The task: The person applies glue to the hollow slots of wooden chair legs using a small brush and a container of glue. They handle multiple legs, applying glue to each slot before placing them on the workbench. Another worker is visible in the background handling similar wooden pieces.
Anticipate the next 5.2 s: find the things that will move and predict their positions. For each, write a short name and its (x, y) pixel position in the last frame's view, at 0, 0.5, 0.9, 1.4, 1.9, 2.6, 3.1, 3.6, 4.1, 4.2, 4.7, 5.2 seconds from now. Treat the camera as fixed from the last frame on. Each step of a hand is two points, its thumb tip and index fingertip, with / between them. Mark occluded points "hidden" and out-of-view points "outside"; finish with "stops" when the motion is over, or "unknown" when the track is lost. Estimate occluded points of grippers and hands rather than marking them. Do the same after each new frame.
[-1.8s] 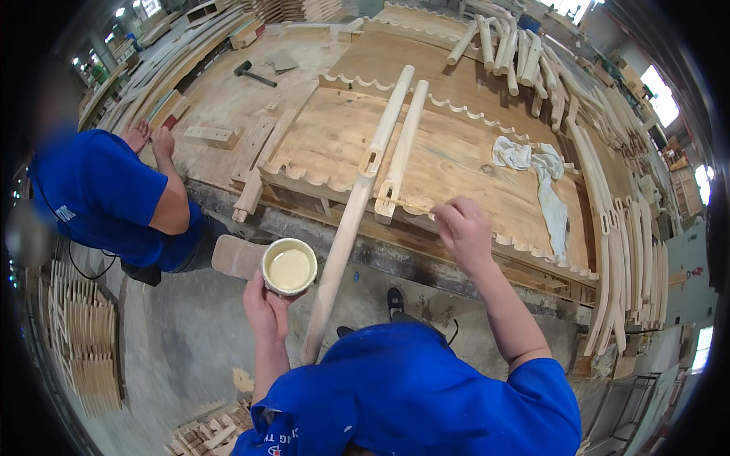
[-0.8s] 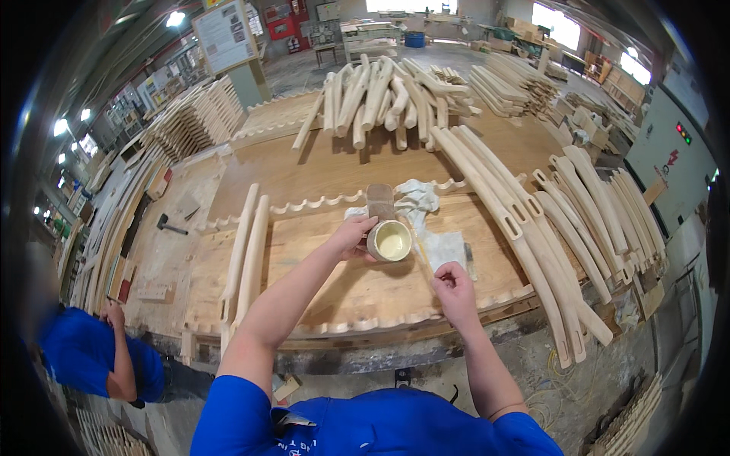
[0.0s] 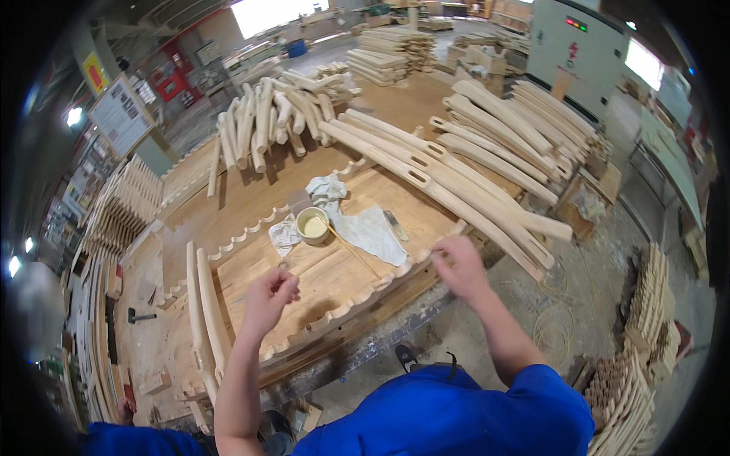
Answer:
long curved slotted chair leg: (417, 179) (417, 179) (417, 179) (404, 176) (259, 272) (178, 374) (189, 379) (175, 360) (176, 362) (174, 376) stops
long curved slotted chair leg: (420, 163) (420, 163) (430, 167) (434, 169) (317, 192) (173, 379) (180, 399) (179, 371) (184, 364) (184, 381) (184, 382) (182, 370)
long curved slotted chair leg: (437, 153) (437, 153) (437, 153) (437, 153) (437, 153) (437, 153) (437, 153) (437, 153) (437, 153) (437, 153) (423, 167) (398, 162)
left hand: (295, 279)/(297, 287) (462, 306)/(461, 299) (515, 253)/(505, 256) (492, 225)/(486, 228) (353, 416)/(328, 393) (219, 446)/(218, 440) (220, 441)/(222, 439) (221, 447)/(201, 441) outside outside (323, 400)/(313, 391) (233, 433)/(209, 436)
right hand: (435, 259)/(436, 250) (525, 263)/(532, 246) (527, 257)/(530, 238) (522, 236)/(506, 232) (447, 342)/(434, 311) (243, 454)/(231, 429) outside/(237, 437) (246, 452)/(239, 428) outside/(248, 449) outside/(266, 455) (502, 241)/(498, 215) (511, 263)/(505, 248)

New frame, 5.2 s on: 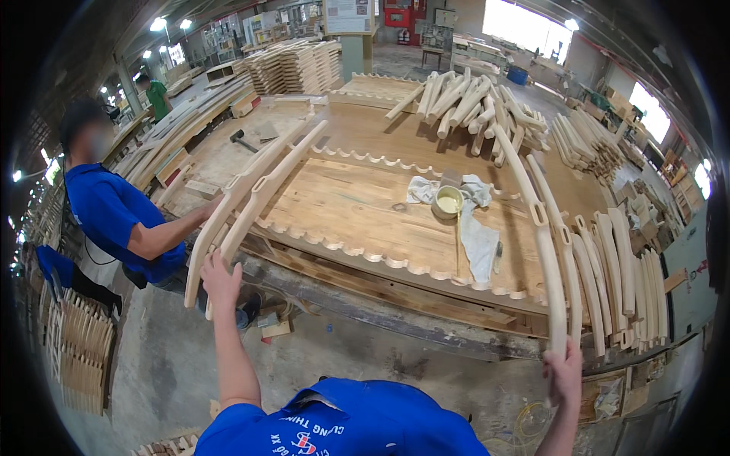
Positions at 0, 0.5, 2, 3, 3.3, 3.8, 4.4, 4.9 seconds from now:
long curved slotted chair leg: (540, 219) (314, 196) (282, 207) (291, 207) (295, 206) (288, 202) stops
long curved slotted chair leg: (563, 236) (563, 236) (482, 196) (325, 209) (337, 206) (324, 209) stops
left hand: (238, 266)/(218, 249) (229, 284)/(220, 272) (248, 307)/(235, 286) (254, 317)/(245, 291) (251, 313)/(243, 286) (314, 293)/(314, 270) (491, 362)/(498, 347) (508, 363)/(510, 353)
right hand: (544, 353)/(550, 340) (293, 305)/(305, 298) (448, 347)/(456, 319) (273, 294)/(289, 285) (277, 293)/(293, 286) (519, 309)/(524, 301) (580, 333)/(601, 311) (586, 332)/(594, 317)

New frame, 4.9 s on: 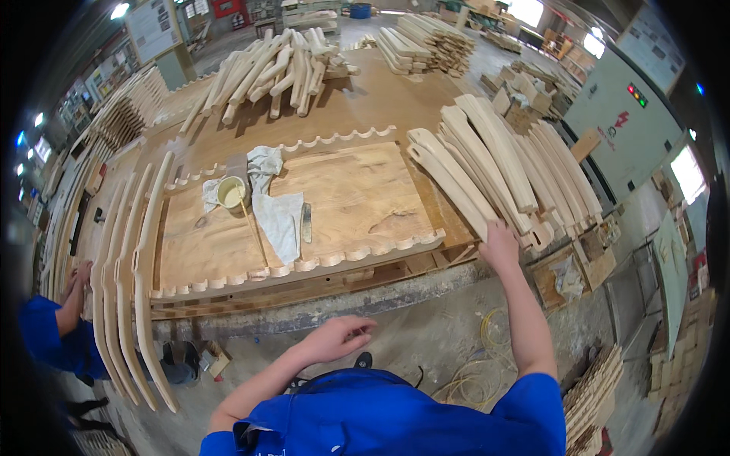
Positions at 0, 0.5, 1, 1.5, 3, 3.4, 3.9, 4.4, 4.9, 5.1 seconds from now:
short slotted wooden piece: (454, 177) (425, 232) (413, 264) (413, 262) (116, 236) (120, 244) stops
short slotted wooden piece: (445, 190) (445, 190) (445, 190) (445, 190) (332, 77) (113, 236) (126, 260) (126, 234) hidden hidden
short slotted wooden piece: hidden hidden hidden hidden hidden hidden hidden (509, 149) (509, 141) (480, 113)
left hand: (369, 335)/(373, 321) (400, 203)/(392, 179) (381, 237)/(376, 228) (375, 322)/(374, 316) (114, 278)/(108, 272) (100, 303)/(100, 295) (126, 314)/(122, 311) (114, 305)/(104, 294) (234, 229)/(229, 201) (295, 197)/(307, 152)
right hand: (485, 247)/(489, 225) (452, 317)/(462, 287) (439, 341)/(452, 314) (445, 340)/(455, 312) (346, 110)/(358, 80) (120, 228)/(107, 226) (126, 248)/(119, 247) (432, 154)/(446, 129) (520, 176)/(535, 167) (510, 181)/(514, 174)

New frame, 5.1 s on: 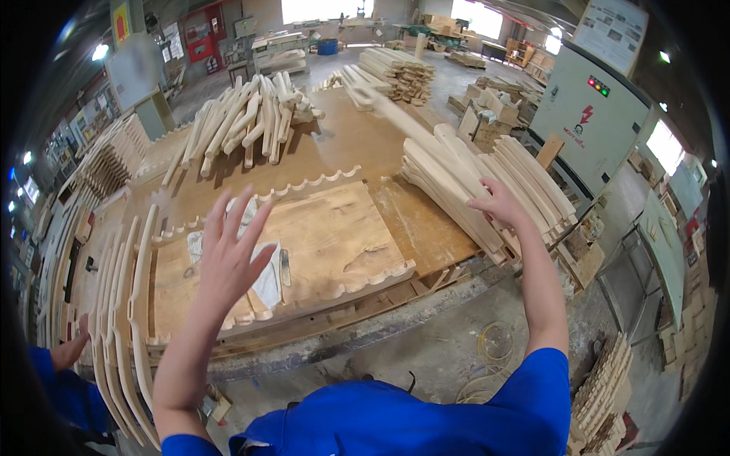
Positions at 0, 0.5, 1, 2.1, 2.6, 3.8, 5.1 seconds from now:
round glue cup with brown flap: (214, 245) (214, 245) (214, 245) (214, 245) (214, 245) (214, 245) (112, 337)
thin wooden glue brush: (237, 281) (237, 281) (237, 281) (237, 281) (237, 281) (237, 281) (109, 313)
long curved slotted chair leg: (138, 312) (138, 312) (138, 312) (138, 313) (146, 315) (127, 326) (127, 326)
short slotted wooden piece: (431, 142) (233, 234) (117, 310) (130, 298) stops
short slotted wooden piece: (465, 156) (473, 157) (462, 149) (168, 284) (169, 295) (161, 281) (161, 281)
left hand: (264, 249)/(268, 208) (197, 283)/(184, 276) (125, 339)/(115, 340) (183, 423)/(165, 406) (183, 423)/(166, 407) (180, 260)/(186, 261) (96, 327)/(109, 317)
right hand: (469, 203)/(474, 194) (480, 178)/(487, 168) (463, 168)/(469, 154) (163, 255)/(153, 257) (163, 263)/(157, 260) (309, 302)/(311, 298) (125, 292)/(124, 287)

